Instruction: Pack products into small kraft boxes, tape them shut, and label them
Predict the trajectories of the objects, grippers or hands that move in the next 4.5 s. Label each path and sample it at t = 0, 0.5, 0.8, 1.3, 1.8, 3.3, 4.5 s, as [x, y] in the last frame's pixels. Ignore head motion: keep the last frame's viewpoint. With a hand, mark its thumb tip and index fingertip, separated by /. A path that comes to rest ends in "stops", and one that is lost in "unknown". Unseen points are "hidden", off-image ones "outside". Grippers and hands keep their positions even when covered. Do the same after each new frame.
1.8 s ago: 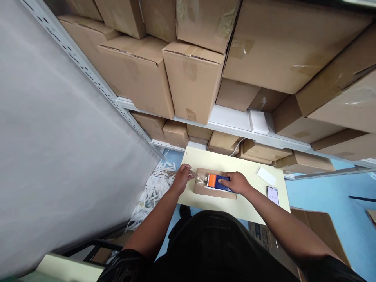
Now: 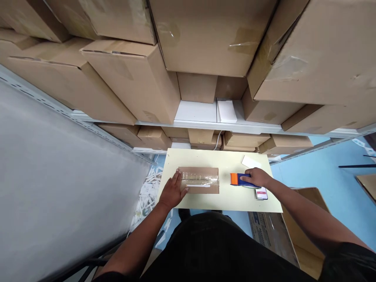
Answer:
small kraft box: [199, 180] [198, 179] [198, 180] [197, 180] [200, 181] [205, 173] [205, 173]
orange and blue tape dispenser: [242, 180] [232, 187] [230, 186] [234, 181] [234, 182] [240, 190] [245, 200]
left hand: [187, 188]/[182, 172] [187, 187]/[182, 171] [184, 185]/[175, 171] [178, 191]/[178, 178] [183, 185]/[183, 178] [238, 175]/[233, 178] [256, 185]/[245, 192]
right hand: [240, 176]/[248, 181] [224, 180]/[232, 184] [231, 184]/[235, 189] [227, 193]/[228, 179] [216, 186]/[216, 181] [246, 188]/[242, 194] [253, 199]/[250, 209]

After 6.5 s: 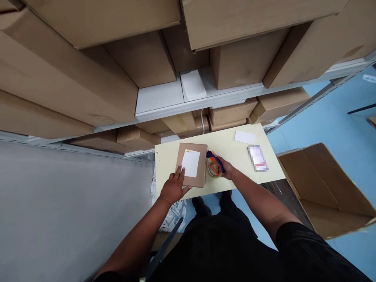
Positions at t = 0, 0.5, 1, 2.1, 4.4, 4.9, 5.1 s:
small kraft box: [192, 164] [193, 162] [191, 162] [201, 157] [184, 166] stops
orange and blue tape dispenser: [215, 164] [220, 185] [221, 164] [222, 194] [216, 169] [221, 171] [223, 175]
left hand: [190, 187]/[185, 169] [202, 187]/[193, 171] [191, 177]/[185, 156] [206, 178]/[201, 164] [198, 180]/[198, 166] stops
right hand: [218, 156]/[214, 162] [225, 174]/[217, 178] [224, 156]/[220, 162] [225, 181]/[216, 185] [217, 160]/[213, 167] [212, 165]/[221, 168] unknown

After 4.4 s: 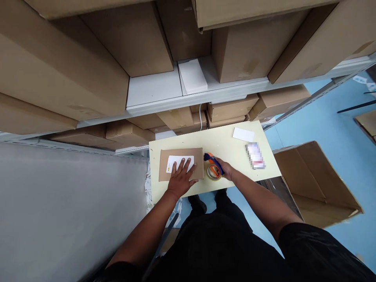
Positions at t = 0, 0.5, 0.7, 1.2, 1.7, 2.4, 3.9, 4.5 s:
orange and blue tape dispenser: [214, 167] [219, 169] [221, 173] [225, 185] [227, 161] [226, 162] [153, 85] [153, 85]
left hand: [196, 179]/[196, 164] [198, 183]/[198, 167] [197, 182]/[198, 166] [198, 181]/[198, 166] [197, 178]/[191, 164] [166, 176]/[168, 170] [161, 180]/[164, 174] [158, 182]/[163, 171]
right hand: [215, 158]/[211, 165] [210, 163]/[220, 166] unknown

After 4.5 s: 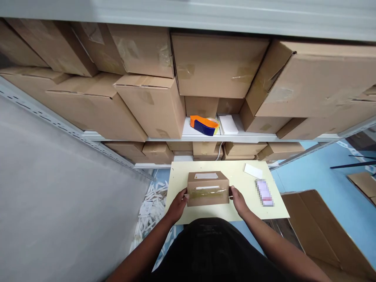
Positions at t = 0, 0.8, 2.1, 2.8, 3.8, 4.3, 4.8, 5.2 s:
small kraft box: [208, 189] [209, 181] [208, 177] stops
white adhesive label: [254, 171] [254, 171] [254, 171] [255, 169] [265, 172] [266, 180] [280, 182] [257, 175]
left hand: [187, 195]/[189, 188] [192, 187]/[191, 180] [251, 170]/[251, 172] [253, 170]/[252, 172] [260, 170]/[262, 168] [255, 173]/[260, 171] [265, 169]/[261, 173] [252, 165]/[247, 167]
right hand: [233, 186]/[226, 192] [232, 181]/[228, 181] [252, 188]/[250, 190] [252, 187]/[250, 189] [276, 168]/[274, 174] [277, 181]/[278, 186] [285, 187]/[286, 191] [272, 178]/[272, 173]

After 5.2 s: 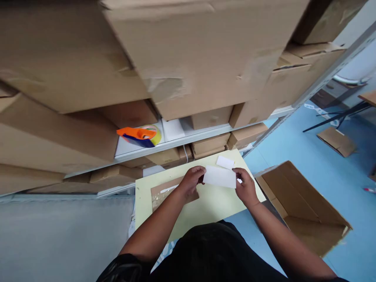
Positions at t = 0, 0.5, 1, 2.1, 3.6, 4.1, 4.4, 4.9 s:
white adhesive label: [220, 177] [188, 185] [186, 192] [194, 210] [172, 185] [164, 200] [155, 206] [151, 215]
left hand: [207, 170]/[205, 173] [168, 200]/[173, 201] [161, 209]/[163, 212] [172, 209]/[172, 210] [159, 197]/[161, 201] [162, 203]/[165, 204] [156, 210]/[158, 211] [129, 239]/[132, 239]
right hand: [234, 177]/[233, 171] [177, 196]/[179, 194] [178, 206]/[179, 206] [179, 206]/[177, 194] [181, 190]/[187, 193] [169, 198]/[169, 203] [156, 210]/[160, 209] [154, 203]/[158, 205]

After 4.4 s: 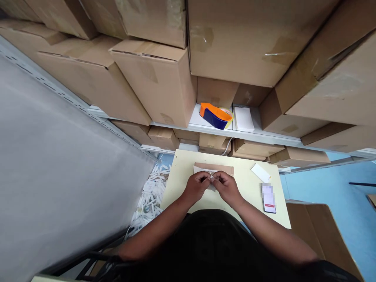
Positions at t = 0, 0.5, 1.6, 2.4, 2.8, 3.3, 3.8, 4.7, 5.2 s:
small kraft box: [214, 174] [214, 174] [214, 174] [214, 174] [214, 174] [213, 176] [216, 176] [371, 233] outside
white adhesive label: [209, 175] [198, 181] [202, 187] [211, 176] [217, 175] [213, 175] [218, 176] [363, 230] outside
left hand: [211, 179]/[211, 181] [172, 190]/[173, 192] [175, 186]/[179, 183] [198, 178]/[197, 184] [205, 175]/[204, 180] [201, 175]/[196, 168] unknown
right hand: [212, 179]/[212, 180] [209, 173]/[209, 177] [213, 180]/[215, 185] [225, 186]/[224, 181] [227, 182]/[227, 185] [225, 181]/[225, 178] [237, 178]/[235, 178] outside outside

